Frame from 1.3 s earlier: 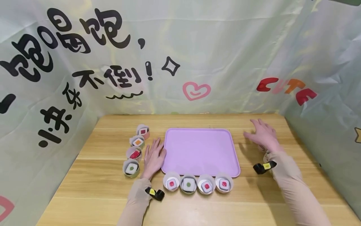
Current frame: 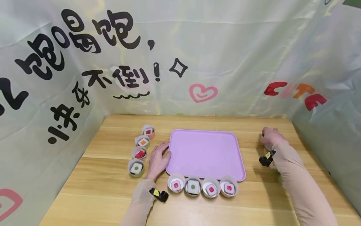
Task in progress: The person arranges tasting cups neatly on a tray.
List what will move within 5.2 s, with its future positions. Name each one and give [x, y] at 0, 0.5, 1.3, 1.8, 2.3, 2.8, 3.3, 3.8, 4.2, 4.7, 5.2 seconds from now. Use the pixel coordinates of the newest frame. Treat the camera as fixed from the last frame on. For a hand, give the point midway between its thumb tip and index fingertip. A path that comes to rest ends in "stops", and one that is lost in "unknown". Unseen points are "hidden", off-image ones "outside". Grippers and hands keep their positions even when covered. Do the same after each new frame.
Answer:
green tasting cup with red-centered sushi piece: [267, 135] [267, 135] [264, 129] [249, 127] [226, 127] [195, 134] [184, 136] [182, 136] [180, 135] stops
right hand: [268, 139] [268, 138] [265, 131] [248, 128] [225, 128] [194, 136] [185, 135] [183, 134] [181, 134] stops

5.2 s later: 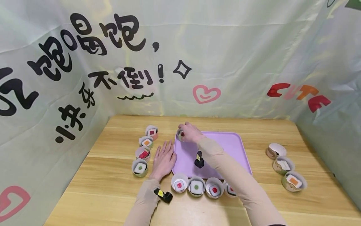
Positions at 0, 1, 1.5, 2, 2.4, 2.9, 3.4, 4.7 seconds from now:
right hand: [183, 133] [202, 136] [230, 135] [252, 133] [267, 139] [275, 144] [276, 148] [271, 146]

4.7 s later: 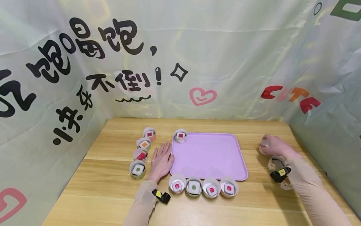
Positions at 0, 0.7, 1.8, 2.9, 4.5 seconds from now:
pink tasting cup with white liner and dark piece: [266, 146] [249, 142] [218, 144] [201, 144] [193, 138]
right hand: [266, 146] [247, 142] [217, 144] [200, 144] [195, 139]

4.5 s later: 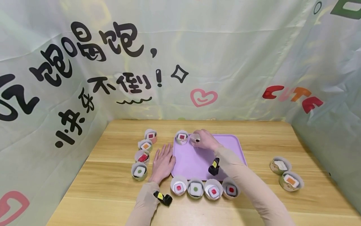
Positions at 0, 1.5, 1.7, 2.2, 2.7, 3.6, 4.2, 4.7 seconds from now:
right hand: [196, 140] [197, 137] [197, 137] [197, 136] [202, 137] [220, 142] [250, 150] [272, 158]

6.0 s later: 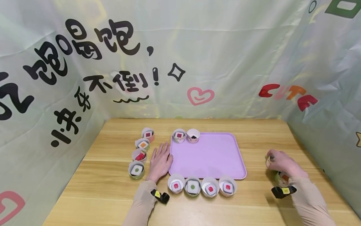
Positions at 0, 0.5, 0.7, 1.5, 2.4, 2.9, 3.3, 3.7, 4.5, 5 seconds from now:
tasting cup with white sushi piece: [272, 162] [272, 161] [270, 160] [263, 155] [243, 152] [235, 151] [230, 151] [225, 149] [222, 149] [220, 148]
right hand: [273, 163] [273, 162] [272, 161] [263, 155] [243, 154] [234, 153] [230, 152] [225, 150] [222, 149] [220, 148]

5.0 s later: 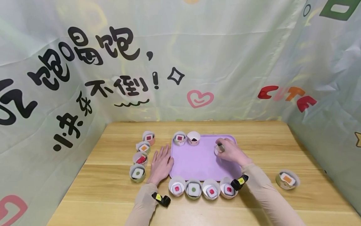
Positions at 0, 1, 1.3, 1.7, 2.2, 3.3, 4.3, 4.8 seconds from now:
tasting cup with white sushi piece: [220, 149] [214, 143] [210, 141] [209, 140] [207, 138] stops
right hand: [220, 149] [214, 143] [212, 140] [211, 138] [209, 136] [224, 141] [266, 162] [272, 166]

